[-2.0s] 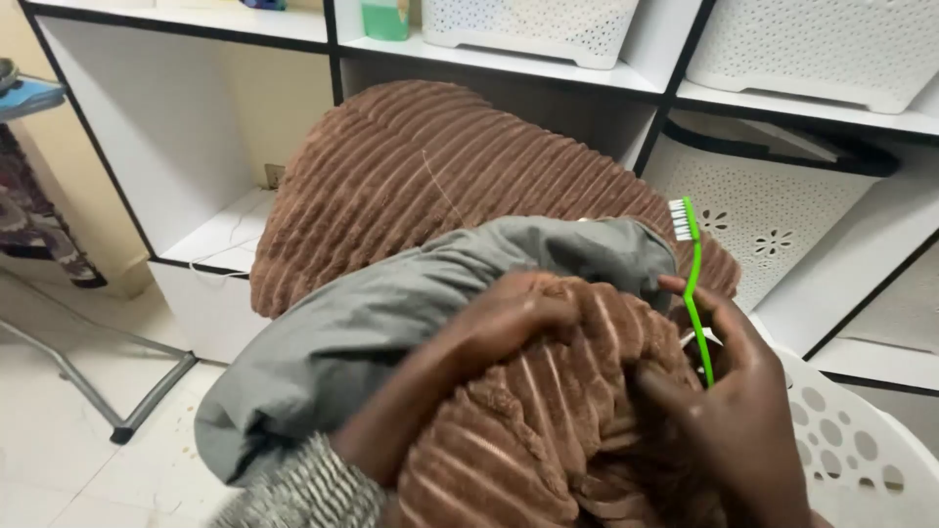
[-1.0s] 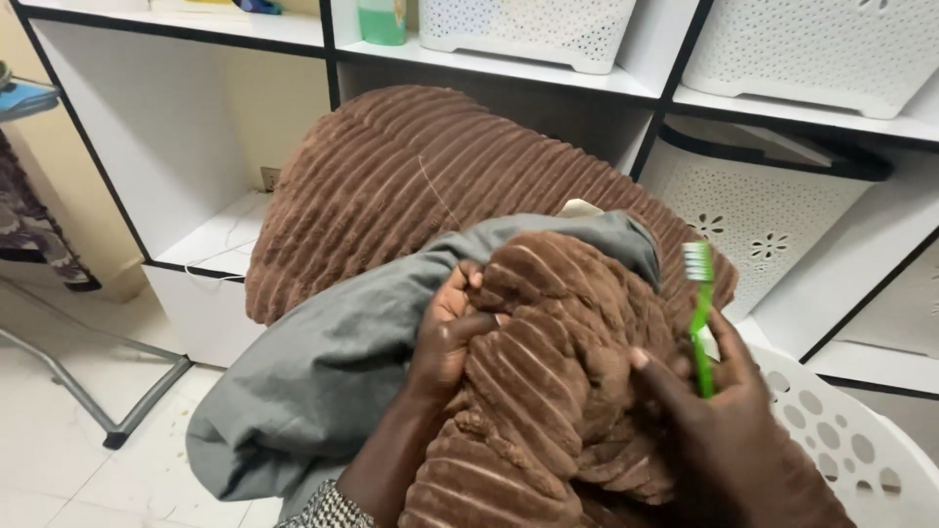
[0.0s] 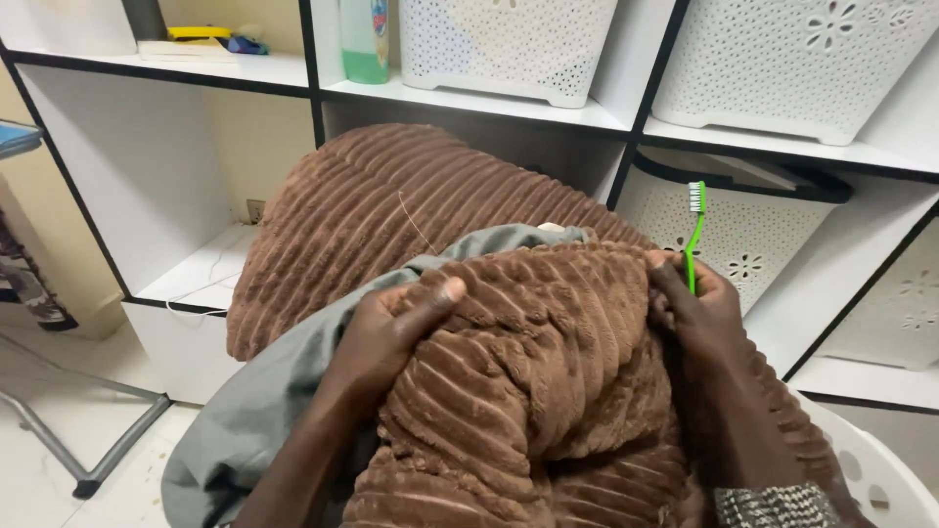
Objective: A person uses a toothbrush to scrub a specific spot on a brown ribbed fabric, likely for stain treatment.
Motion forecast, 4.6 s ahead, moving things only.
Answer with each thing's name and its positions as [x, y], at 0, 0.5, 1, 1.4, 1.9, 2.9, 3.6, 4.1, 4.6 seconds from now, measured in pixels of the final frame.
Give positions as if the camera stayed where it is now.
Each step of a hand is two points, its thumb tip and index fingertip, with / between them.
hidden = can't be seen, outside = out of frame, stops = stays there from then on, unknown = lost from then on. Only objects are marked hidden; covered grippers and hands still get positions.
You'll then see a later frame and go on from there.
green toothbrush: [693, 243] [637, 201] [640, 230] [630, 220] [619, 223] [572, 312] [590, 343] [589, 348] [602, 324]
brown ribbed fabric: [550, 384] [532, 352] [550, 381] [543, 386] [543, 379] [553, 379] [554, 379] [550, 379] [549, 386]
left hand: [483, 287]/[469, 328] [476, 275]/[434, 237] [506, 323]/[503, 261] [501, 277]/[510, 272] [533, 286]/[540, 277] [553, 350]/[526, 266] [554, 343]/[527, 266] [548, 346]/[525, 268] [544, 344]/[531, 267]
right hand: [650, 263]/[648, 260] [576, 223]/[582, 195] [582, 269]/[583, 254] [612, 248]/[602, 251] [581, 254]/[582, 265] [581, 349]/[591, 289] [598, 382]/[607, 339] [600, 373]/[610, 337] [612, 355]/[616, 332]

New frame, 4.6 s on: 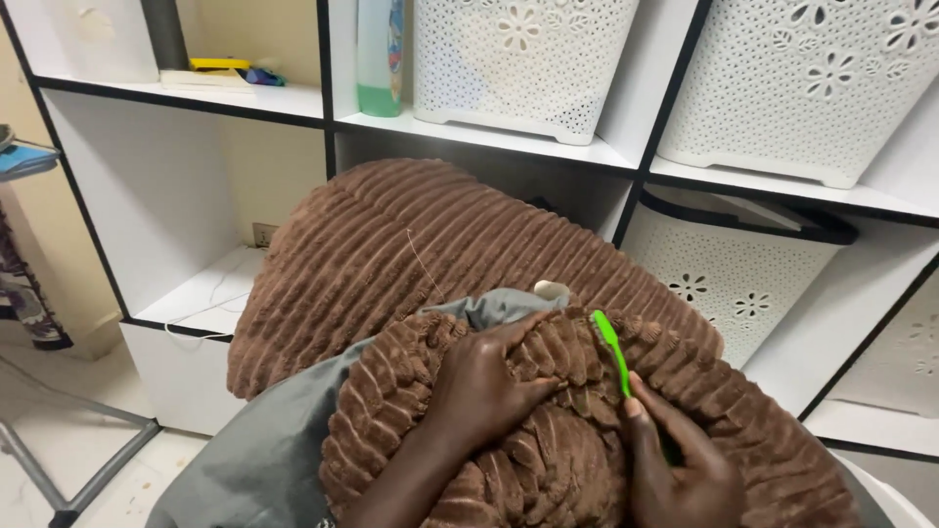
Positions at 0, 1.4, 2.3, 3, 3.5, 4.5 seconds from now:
green toothbrush: [622, 370] [618, 407] [631, 400] [583, 413] [603, 405] [614, 410]
brown ribbed fabric: [565, 433] [566, 452] [566, 451] [554, 456] stops
left hand: [560, 388]/[547, 306] [559, 389]/[548, 333] [521, 346]/[534, 332] [528, 370]/[544, 331] [530, 360]/[540, 328] [524, 344]/[535, 326]
right hand: [633, 403]/[636, 378] [631, 440]/[630, 402] [644, 436]/[642, 401] [600, 449]/[599, 413] [615, 443]/[622, 394] [626, 448]/[625, 412]

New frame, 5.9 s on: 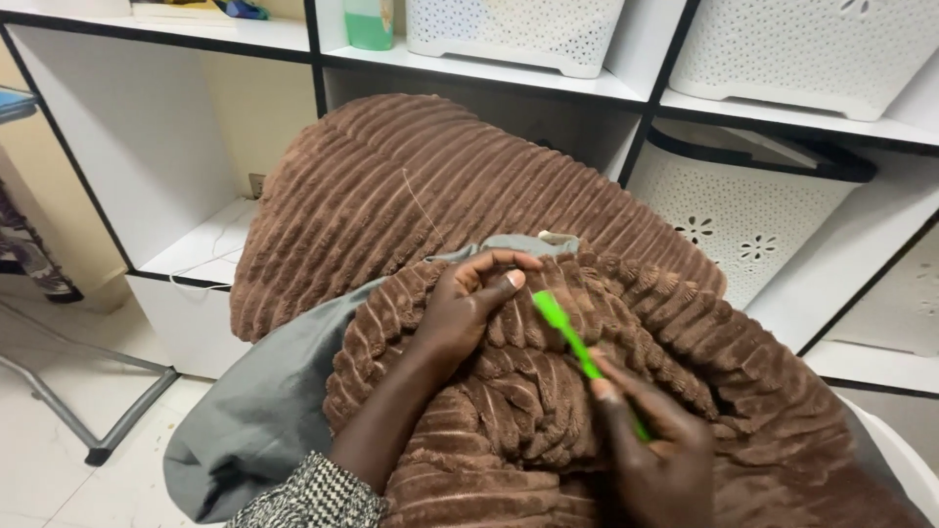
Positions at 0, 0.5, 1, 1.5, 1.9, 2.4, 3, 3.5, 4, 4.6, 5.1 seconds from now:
green toothbrush: [585, 359] [605, 345] [603, 342] [629, 343] [637, 344] [602, 355] [628, 351] [638, 341] [607, 344] [589, 349] [599, 344]
left hand: [521, 279]/[537, 271] [520, 280]/[539, 275] [545, 309]/[552, 277] [548, 324]/[545, 258] [547, 322]/[547, 255] [554, 342]/[550, 276] [562, 342]/[543, 278] [528, 294]/[545, 262] [522, 296]/[544, 268] [542, 322]/[552, 268] [535, 330]/[550, 268]
right hand: [597, 391]/[597, 353] [619, 373]/[616, 347] [609, 384]/[616, 337] [629, 379]/[635, 341] [643, 377]/[653, 335] [619, 388]/[624, 352] [638, 377]/[646, 347] [647, 380]/[655, 341] [620, 382]/[628, 345] [602, 383]/[609, 342] [612, 383]/[619, 339]

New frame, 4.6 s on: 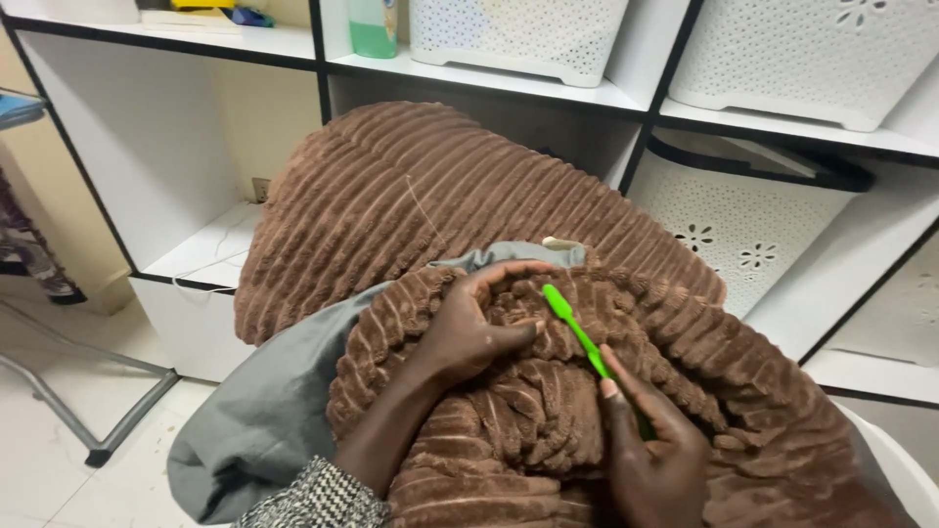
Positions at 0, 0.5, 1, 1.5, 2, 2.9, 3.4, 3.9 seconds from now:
green toothbrush: [593, 352] [603, 347] [636, 341] [591, 348] [602, 347] [593, 349] [595, 353] [579, 364]
left hand: [547, 325]/[557, 272] [540, 332]/[555, 272] [532, 331]/[550, 264] [538, 329]/[546, 269] [535, 320]/[546, 265] [530, 317]/[552, 267] [540, 316]/[552, 274] [544, 304]/[558, 279]
right hand: [605, 386]/[612, 345] [616, 385]/[622, 343] [646, 370]/[650, 336] [602, 390]/[603, 347] [614, 381]/[622, 344] [607, 385]/[607, 346] [608, 393]/[607, 353] [593, 404]/[593, 361]

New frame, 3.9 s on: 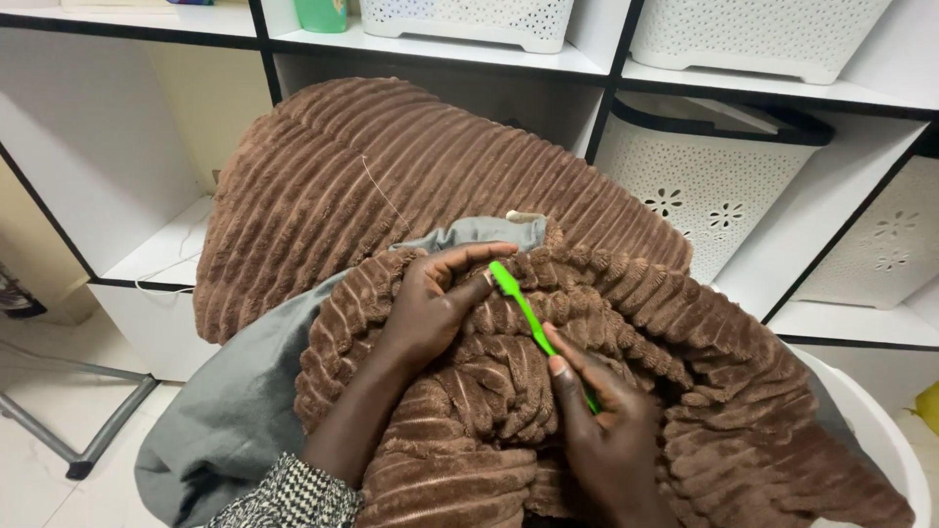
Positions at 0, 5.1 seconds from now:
green toothbrush: [540, 333] [563, 334]
brown ribbed fabric: [521, 381] [542, 386]
left hand: [500, 276]/[513, 250] [524, 293]/[513, 265]

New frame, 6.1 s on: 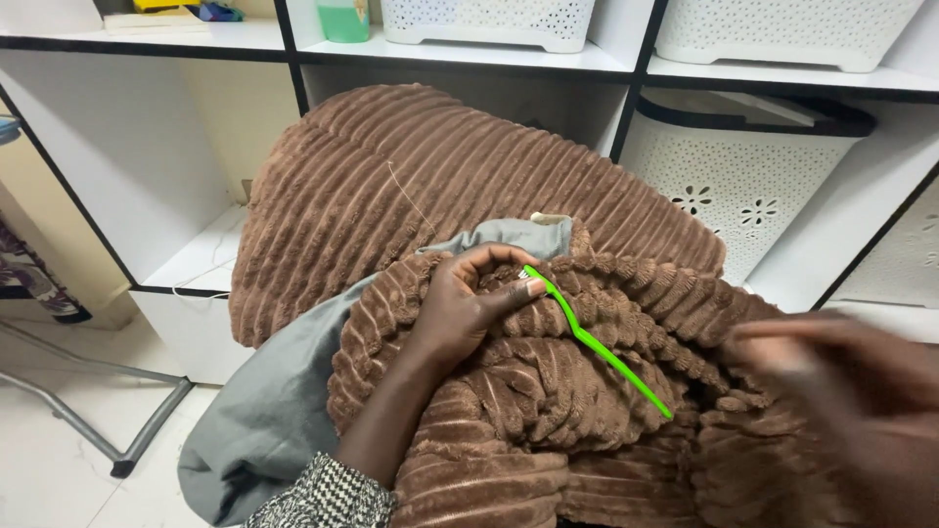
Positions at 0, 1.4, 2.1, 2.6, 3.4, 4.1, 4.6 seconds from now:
green toothbrush: [587, 337] [571, 319] [581, 317] [603, 307] [561, 321] [548, 330] [548, 332]
brown ribbed fabric: [565, 393] [547, 383] [547, 381] [548, 382] [544, 382] stops
left hand: [543, 288]/[533, 263] [495, 266]/[502, 249] [507, 281]/[508, 255] [506, 288]/[508, 265] [512, 291]/[515, 256] [500, 282]/[503, 269] [501, 280]/[500, 272]

